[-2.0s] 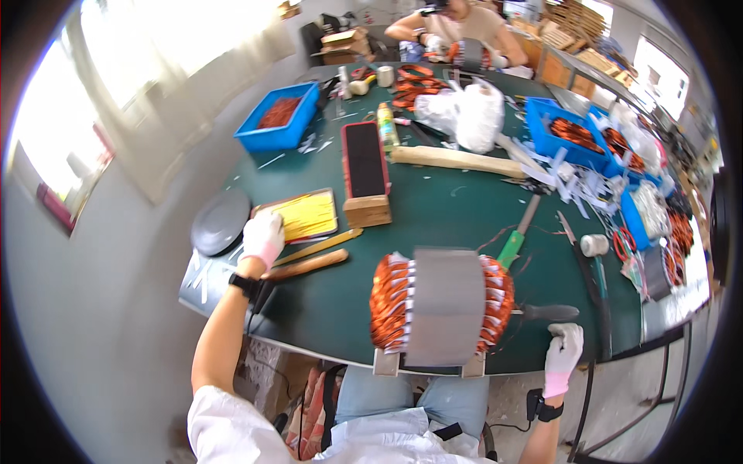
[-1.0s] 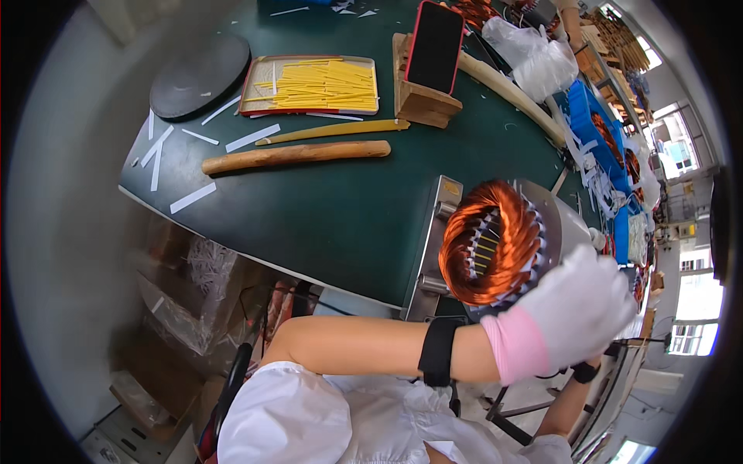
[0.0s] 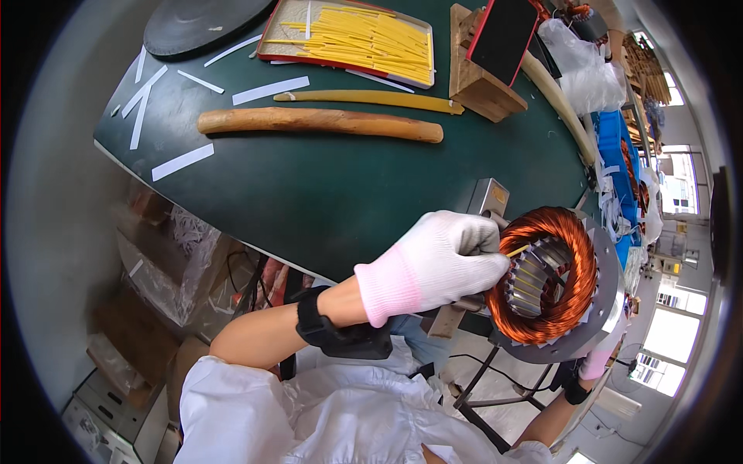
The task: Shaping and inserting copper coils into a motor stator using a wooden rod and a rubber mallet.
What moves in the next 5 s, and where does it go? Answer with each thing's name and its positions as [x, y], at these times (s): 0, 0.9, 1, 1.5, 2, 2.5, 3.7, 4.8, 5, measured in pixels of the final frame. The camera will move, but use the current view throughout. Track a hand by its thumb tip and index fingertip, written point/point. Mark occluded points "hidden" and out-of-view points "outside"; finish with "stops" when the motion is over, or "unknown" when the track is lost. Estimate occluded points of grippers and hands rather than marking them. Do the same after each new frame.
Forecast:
flat bamboo tool: [371, 99] [371, 99] [371, 99] [371, 99] [371, 99] [371, 99] [393, 102] [415, 201] [420, 205]
left hand: [505, 264]/[485, 278] [499, 244]/[489, 249] [505, 247]/[492, 251] [507, 234]/[496, 236] [490, 232]/[478, 222] [454, 242]/[468, 230] [432, 144]/[444, 143] [462, 234]/[445, 224] [465, 234]/[449, 222]
right hand: [603, 305]/[602, 295] [604, 299]/[594, 304] [605, 300]/[597, 302] [608, 300]/[605, 290] [540, 290]/[548, 288] [543, 282]/[554, 266] [545, 293]/[547, 270] [538, 325]/[548, 303] [540, 321]/[550, 299]

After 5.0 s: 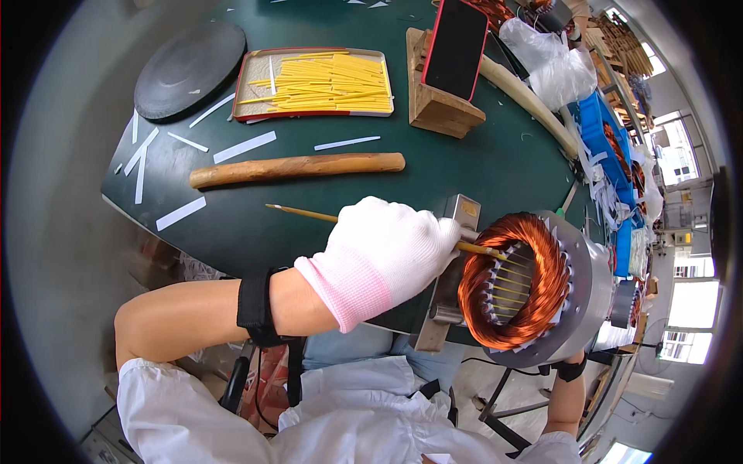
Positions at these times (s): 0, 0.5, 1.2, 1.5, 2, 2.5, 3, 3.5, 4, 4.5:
steel stator with copper coils: [535, 288] [535, 288] [535, 288] [535, 288] [535, 288] [520, 271] [574, 245] stops
metal roller stand: [453, 284] [453, 284] [453, 284] [453, 284] [453, 284] [449, 337] [518, 289] stops
flat bamboo tool: [389, 229] [394, 221] [360, 226] [369, 260] [329, 167] stops
gray-handled screwdriver: [588, 296] [588, 296] [588, 296] [588, 296] [588, 296] [588, 296] [588, 296] [588, 296] [588, 296] [587, 266]
left hand: [440, 249]/[421, 241] [439, 246]/[445, 235] [420, 231]/[405, 225] [469, 279]/[448, 276] [371, 197]/[371, 184] [409, 338]/[402, 338] [491, 327]/[500, 318] [470, 279]/[480, 250] [460, 294]/[471, 262] [454, 295]/[481, 265]
right hand: [548, 322]/[556, 299] [538, 330]/[550, 307] [540, 361]/[544, 339] [569, 353]/[571, 333] [530, 330]/[539, 306] [501, 311]/[519, 293] [598, 305]/[605, 297] [554, 327]/[556, 321] [551, 327]/[555, 319] [559, 265]/[561, 259]

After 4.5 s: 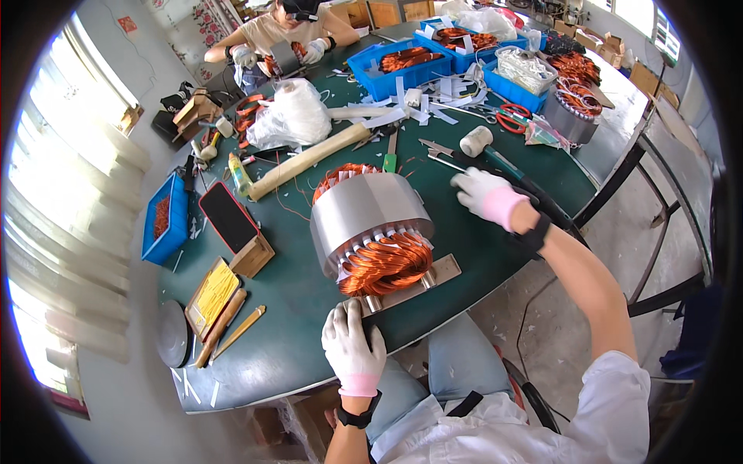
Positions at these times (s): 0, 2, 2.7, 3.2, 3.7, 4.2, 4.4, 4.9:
gray-handled screwdriver: [470, 174] [422, 145] stops
long blade with black handle: [459, 161] [459, 253] [400, 340] [421, 350] [403, 354] [491, 336] [494, 256] [492, 172]
right hand: [466, 197]/[467, 189] [547, 281]/[525, 260] [419, 414]/[414, 401] [444, 392]/[448, 377] [411, 411]/[406, 412] [484, 395]/[490, 395] [507, 317]/[517, 315] [407, 186]/[416, 197]

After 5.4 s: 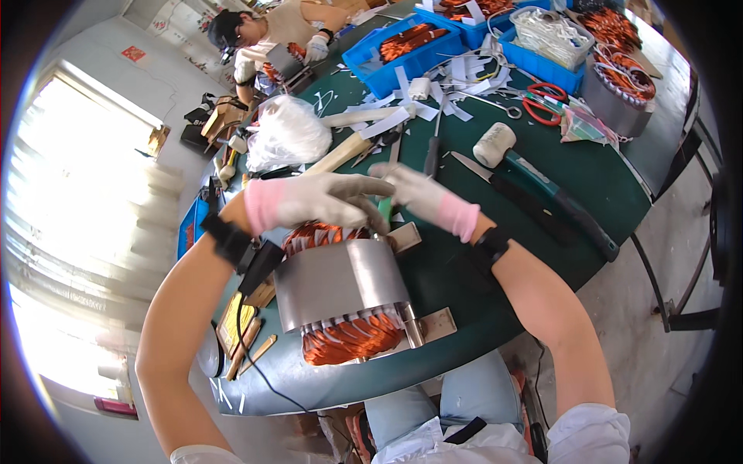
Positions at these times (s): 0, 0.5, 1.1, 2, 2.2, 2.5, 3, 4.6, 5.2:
green-handled knife: [388, 197] [429, 135] [442, 140] [442, 140] hidden hidden hidden hidden hidden
wooden rod: [243, 348] [243, 348] [243, 348] [248, 347] [415, 372] [441, 360] [420, 364] [457, 345] [435, 362]
white rubber mallet with green handle: [539, 181] [539, 181] [539, 181] [588, 295] [612, 247] outside [520, 322] [530, 355] [659, 395]
left hand: [366, 226]/[391, 195] [230, 244]/[235, 226] [381, 384]/[368, 361] [281, 391]/[278, 377] [425, 431]/[435, 406] [434, 397]/[455, 409] [416, 400]/[428, 413] [443, 387]/[468, 398] [421, 412]/[440, 416]
right hand: [383, 183]/[373, 175] [425, 170]/[438, 162] [564, 177]/[569, 129] [571, 315]/[578, 293] [609, 289]/[622, 257] [338, 458]/[347, 425] [530, 347]/[548, 327] [543, 395]/[549, 371] [548, 406]/[550, 390]

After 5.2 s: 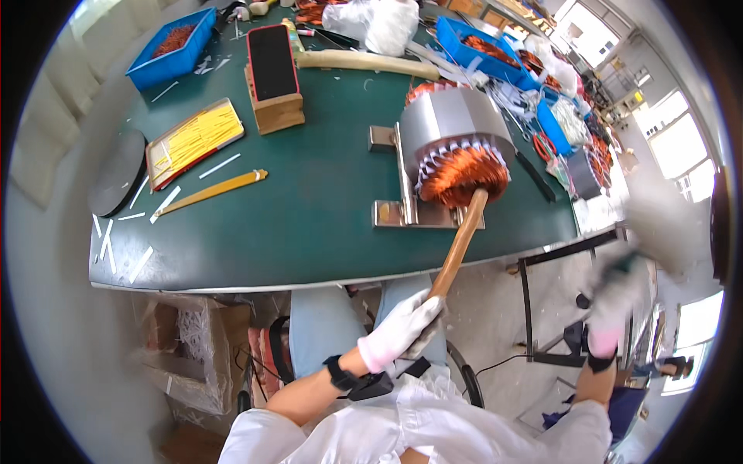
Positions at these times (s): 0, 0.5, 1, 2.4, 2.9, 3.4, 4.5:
wooden rod: [456, 253] [444, 248] [435, 258] [466, 253] [440, 251] [440, 254] [312, 180]
white rubber mallet with green handle: [625, 264] [609, 304] [486, 282] [603, 298] [490, 254] [501, 265] [523, 233]
left hand: [443, 299]/[441, 314] [429, 282]/[438, 302] [416, 293]/[431, 317] [454, 283]/[463, 303] [438, 285]/[441, 302] [433, 294]/[441, 312] [329, 232]/[331, 227]
right hand: [557, 285]/[555, 277] [570, 317]/[560, 289] [478, 285]/[480, 276] [602, 295]/[597, 300] [501, 275]/[502, 260] [488, 276]/[488, 279] [506, 241]/[499, 242]

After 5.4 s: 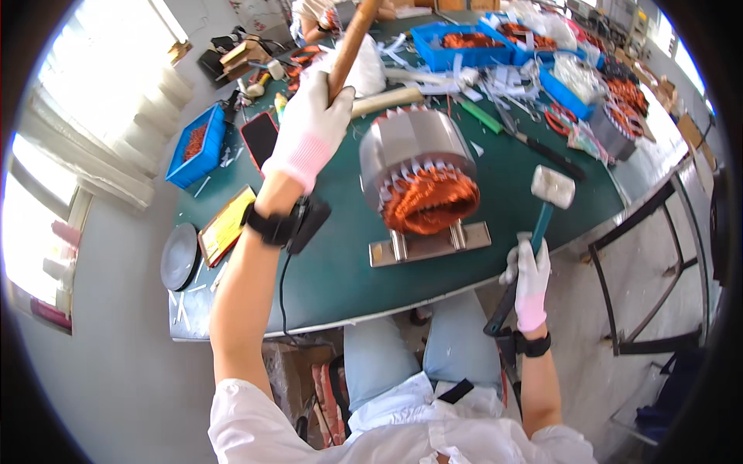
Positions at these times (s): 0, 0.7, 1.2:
wooden rod: [347, 52] [422, 174] [452, 283]
white rubber mallet with green handle: [542, 224] [518, 151] [553, 257]
left hand: [348, 92]/[334, 96] [402, 217]/[367, 178] [454, 331]/[453, 314]
right hand: [525, 241]/[520, 239] [482, 183]/[498, 172] [560, 274]/[560, 266]

